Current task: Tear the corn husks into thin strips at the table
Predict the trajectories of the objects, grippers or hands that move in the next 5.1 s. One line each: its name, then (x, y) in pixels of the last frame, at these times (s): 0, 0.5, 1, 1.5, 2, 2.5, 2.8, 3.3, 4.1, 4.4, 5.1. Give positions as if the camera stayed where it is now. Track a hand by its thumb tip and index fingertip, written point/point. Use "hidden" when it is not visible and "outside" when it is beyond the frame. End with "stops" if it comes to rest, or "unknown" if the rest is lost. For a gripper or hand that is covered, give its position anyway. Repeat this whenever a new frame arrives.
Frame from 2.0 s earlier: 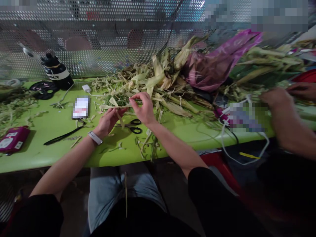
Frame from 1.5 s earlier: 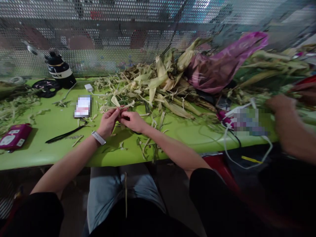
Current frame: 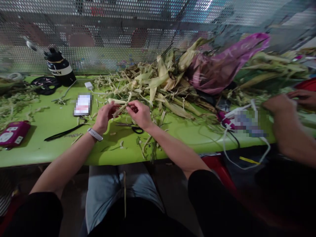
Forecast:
pale corn husk strip: (121, 107) (122, 105) (123, 105) (125, 106) (127, 106) (124, 109) (127, 109) (127, 110) (127, 114) (122, 109) (119, 105)
left hand: (114, 102)/(119, 108) (123, 109)/(122, 112) (122, 108)/(121, 111) (126, 111)/(123, 113) (128, 115)/(125, 117) (125, 109)/(123, 110) (127, 112)/(127, 112) (128, 112)/(127, 114) (130, 114)/(128, 119) (121, 106)/(124, 107) (120, 108)/(120, 107)
right hand: (126, 108)/(127, 106) (125, 110)/(122, 106) (123, 109)/(123, 108) (127, 107)/(126, 109) (129, 106)/(128, 108) (124, 112)/(125, 111) (125, 104)/(122, 109) (127, 102)/(128, 109) (127, 104)/(132, 111) (140, 95)/(139, 95) (119, 119)/(123, 123)

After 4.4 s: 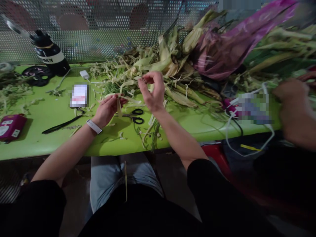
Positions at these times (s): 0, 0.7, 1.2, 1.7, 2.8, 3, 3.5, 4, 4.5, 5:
pale corn husk strip: (119, 98) (116, 94) (115, 97) (118, 97) (123, 105) (123, 106) (123, 107) (122, 108) (128, 108) (123, 107)
left hand: (118, 94)/(121, 96) (117, 96)/(117, 96) (116, 96)/(114, 96) (119, 98)/(119, 98) (125, 108)/(123, 111) (125, 108)/(120, 114) (126, 110)/(124, 113) (126, 109)/(127, 113) (127, 105)/(129, 115) (127, 108)/(122, 114)
right hand: (138, 81)/(137, 81) (117, 109)/(121, 113) (113, 113)/(121, 116) (125, 90)/(127, 104) (121, 100)/(127, 104) (121, 98)/(127, 102) (117, 101)/(121, 108) (119, 96)/(125, 105) (125, 93)/(125, 104) (124, 95)/(124, 103)

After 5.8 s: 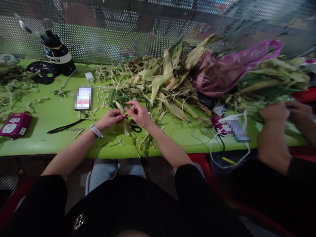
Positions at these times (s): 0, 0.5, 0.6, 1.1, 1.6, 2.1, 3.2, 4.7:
pale corn husk strip: (123, 115) (121, 109) (120, 109) (119, 107) (121, 107) (125, 110) (117, 105) (128, 115)
left hand: (128, 115)/(124, 120) (120, 107)/(124, 109) (120, 107)/(124, 109) (121, 106)/(118, 108) (121, 106)/(121, 106) (130, 117)/(127, 121) (121, 108)/(121, 108) (132, 121)/(131, 124)
right hand: (127, 109)/(126, 105) (143, 98)/(142, 92) (134, 104)/(133, 103) (123, 115)/(122, 116) (132, 107)/(130, 107) (124, 108)/(124, 112) (121, 121)/(115, 120) (138, 98)/(134, 96)

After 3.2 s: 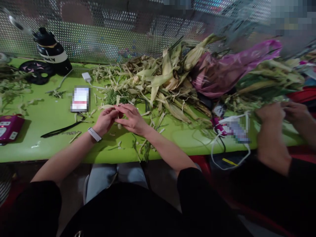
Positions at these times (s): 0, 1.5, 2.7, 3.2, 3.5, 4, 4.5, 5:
pale corn husk strip: (116, 107) (128, 117) (107, 101) (115, 108) (120, 110) (122, 110) (123, 110) (117, 107)
left hand: (120, 110)/(120, 109) (132, 123)/(130, 127) (107, 99)/(110, 98) (118, 108)/(119, 105) (124, 114)/(124, 110) (124, 116)/(124, 111) (125, 115)/(123, 113) (118, 109)/(115, 107)
right hand: (120, 123)/(114, 122) (138, 100)/(134, 97) (140, 98)/(139, 99) (118, 126)/(113, 125) (128, 112)/(125, 111) (126, 111)/(126, 111) (125, 110)/(126, 111) (125, 113)/(125, 109)

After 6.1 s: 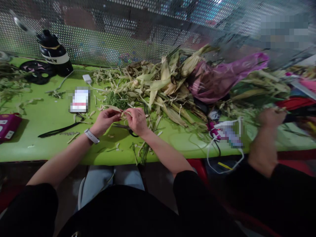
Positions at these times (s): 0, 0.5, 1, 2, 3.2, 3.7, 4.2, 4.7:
left hand: (123, 115)/(122, 113) (124, 117)/(122, 111) (121, 112)/(121, 112) (122, 113)/(121, 113) (119, 113)/(117, 111) (123, 115)/(120, 113) (122, 114)/(117, 112) (124, 116)/(117, 113)
right hand: (124, 114)/(124, 113) (125, 111)/(126, 113) (125, 111)/(127, 115) (124, 113)/(127, 118) (121, 118)/(121, 118) (126, 110)/(129, 109) (128, 113)/(129, 111) (123, 116)/(122, 114)

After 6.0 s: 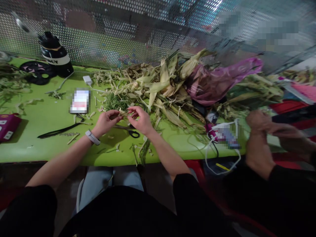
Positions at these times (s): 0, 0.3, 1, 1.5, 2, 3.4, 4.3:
pale corn husk strip: (123, 115) (123, 115) (128, 124) (132, 127) (127, 118) (116, 109) (124, 111)
left hand: (124, 118)/(123, 116) (125, 118)/(124, 117) (129, 127)/(128, 128) (130, 131)/(131, 131) (127, 119)/(126, 121) (117, 107)/(118, 105) (124, 116)/(124, 117)
right hand: (128, 117)/(127, 110) (126, 117)/(126, 111) (125, 114)/(130, 120) (128, 108)/(131, 115) (140, 99)/(131, 113) (120, 123)/(122, 126) (127, 110)/(125, 113)

